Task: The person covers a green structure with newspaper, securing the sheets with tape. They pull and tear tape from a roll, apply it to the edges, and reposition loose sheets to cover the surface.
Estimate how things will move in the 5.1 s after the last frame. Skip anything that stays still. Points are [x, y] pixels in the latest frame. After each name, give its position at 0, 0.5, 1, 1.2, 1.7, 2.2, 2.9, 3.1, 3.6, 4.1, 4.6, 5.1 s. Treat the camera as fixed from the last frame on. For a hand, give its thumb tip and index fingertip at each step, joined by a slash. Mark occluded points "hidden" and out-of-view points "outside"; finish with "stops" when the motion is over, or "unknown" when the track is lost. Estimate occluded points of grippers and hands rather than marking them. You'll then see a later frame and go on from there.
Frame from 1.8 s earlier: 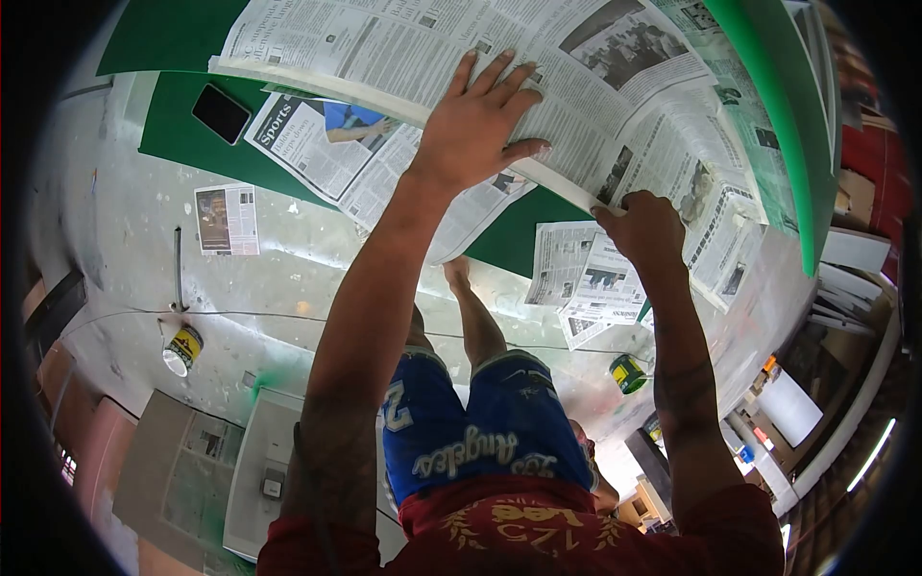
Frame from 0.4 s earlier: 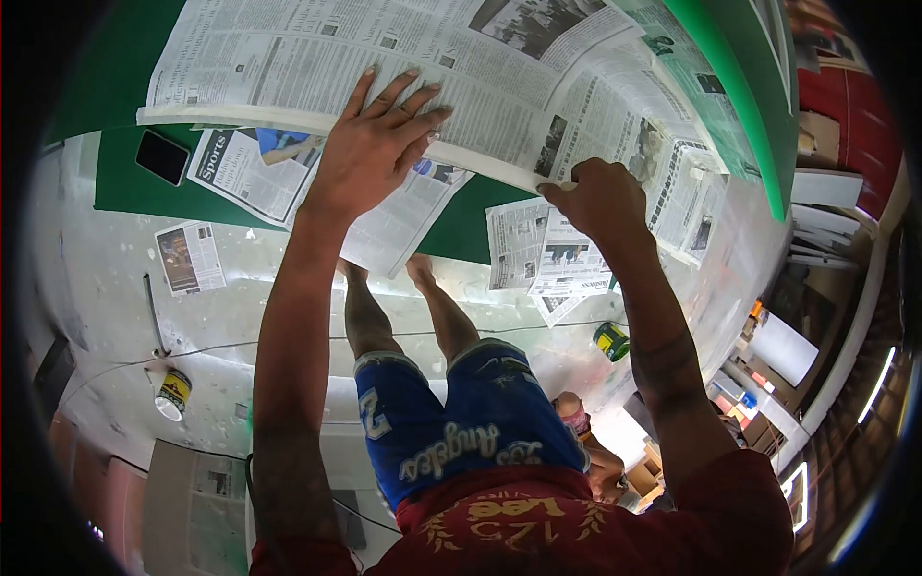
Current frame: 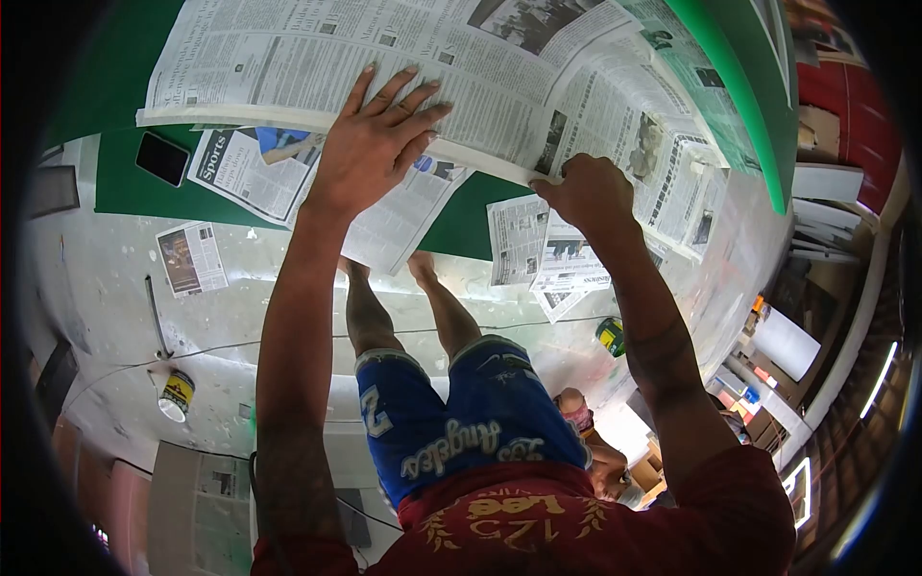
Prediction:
left hand: [425, 132]/[445, 107] [426, 133]/[444, 108] [426, 133]/[444, 108] [426, 132]/[443, 108] [456, 140]/[452, 103] [533, 193]/[532, 139] [430, 155]/[404, 88] [408, 146]/[396, 86] [496, 211]/[528, 162] [516, 213]/[535, 173] [516, 213]/[530, 187] [520, 209]/[537, 183]
right hand: [538, 188]/[571, 185] [538, 188]/[572, 188] [539, 186]/[572, 187] [538, 186]/[572, 189] [540, 187]/[572, 186] [542, 186]/[571, 184] [539, 186]/[570, 182] [539, 187]/[570, 181] [538, 185]/[571, 182] [549, 186]/[570, 180] [534, 180]/[548, 169] [539, 173]/[550, 168]

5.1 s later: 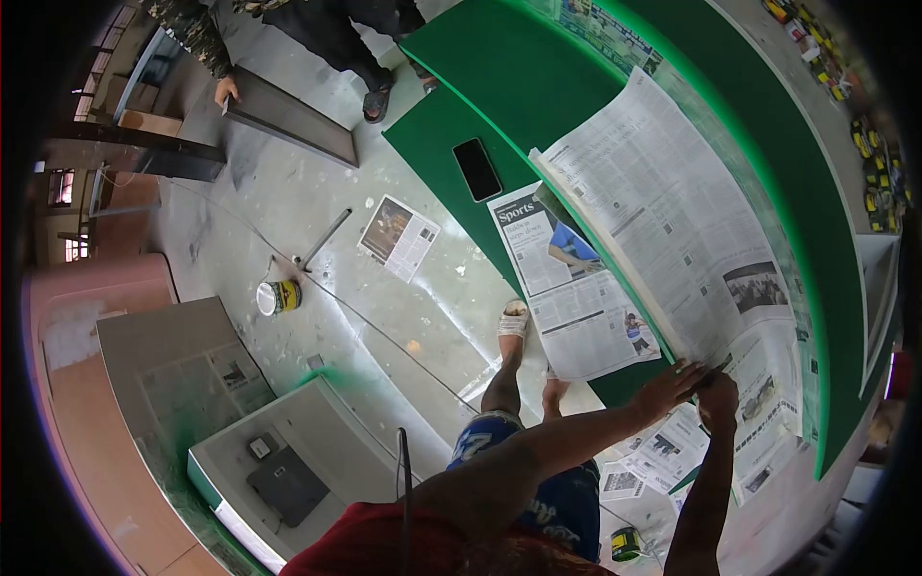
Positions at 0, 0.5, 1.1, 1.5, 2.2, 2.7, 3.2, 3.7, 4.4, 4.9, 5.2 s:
Sports newspaper sheet with blue-shirt photo: [571, 285] [571, 285] [571, 285] [571, 285] [571, 285] [571, 285] [571, 285] [571, 285] [387, 234] [453, 120] [509, 110]
roll of masking tape: hidden hidden hidden hidden hidden [528, 397] [547, 343] [553, 373] [520, 292] [482, 209] [454, 152]
left hand: [680, 397]/[697, 388] [676, 400]/[696, 382] [672, 411]/[705, 385] [682, 394]/[702, 377] [542, 427]/[563, 413] [472, 377]/[476, 376] [450, 295]/[451, 297] [421, 298]/[426, 306] [266, 147]/[310, 144] [241, 92]/[298, 74] [369, 80]/[376, 71]
right hand: [700, 383]/[706, 384] [704, 384]/[701, 382] [704, 455]/[708, 455] [648, 479]/[652, 476] [546, 445]/[560, 436] [516, 357]/[531, 360] [537, 356]/[547, 343] [584, 372]/[567, 370] [279, 335]/[281, 296] [388, 212]/[404, 189] [462, 143]/[485, 137]

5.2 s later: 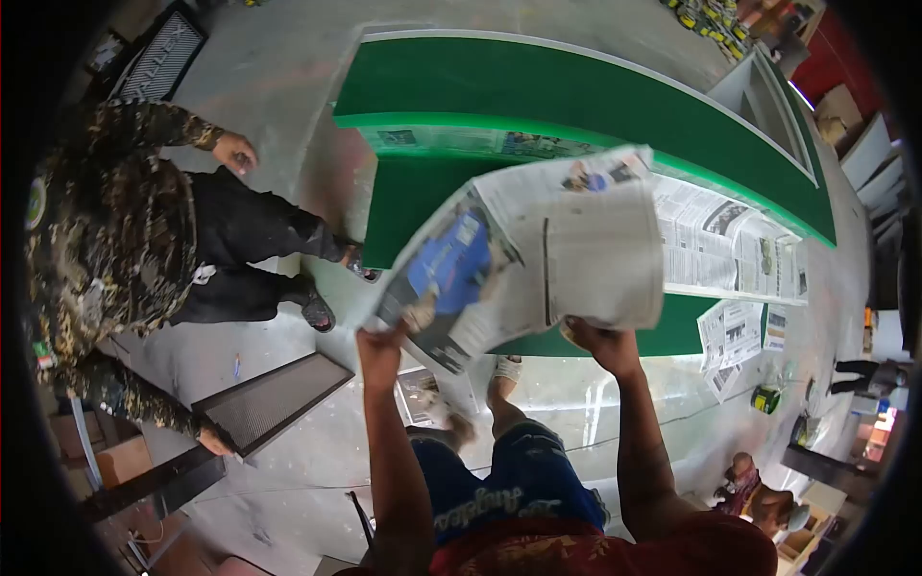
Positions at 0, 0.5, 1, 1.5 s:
Sports newspaper sheet with blue-shirt photo: [516, 252] [471, 222] stops
roll of masking tape: [575, 333] [544, 307] [562, 310] hidden
left hand: [403, 323]/[397, 309] [358, 173]/[352, 160] [377, 183]/[328, 166] [440, 230]/[418, 195]
right hand: [577, 323]/[581, 304] [550, 268]/[552, 285] [572, 271]/[573, 282] [602, 290]/[620, 295]

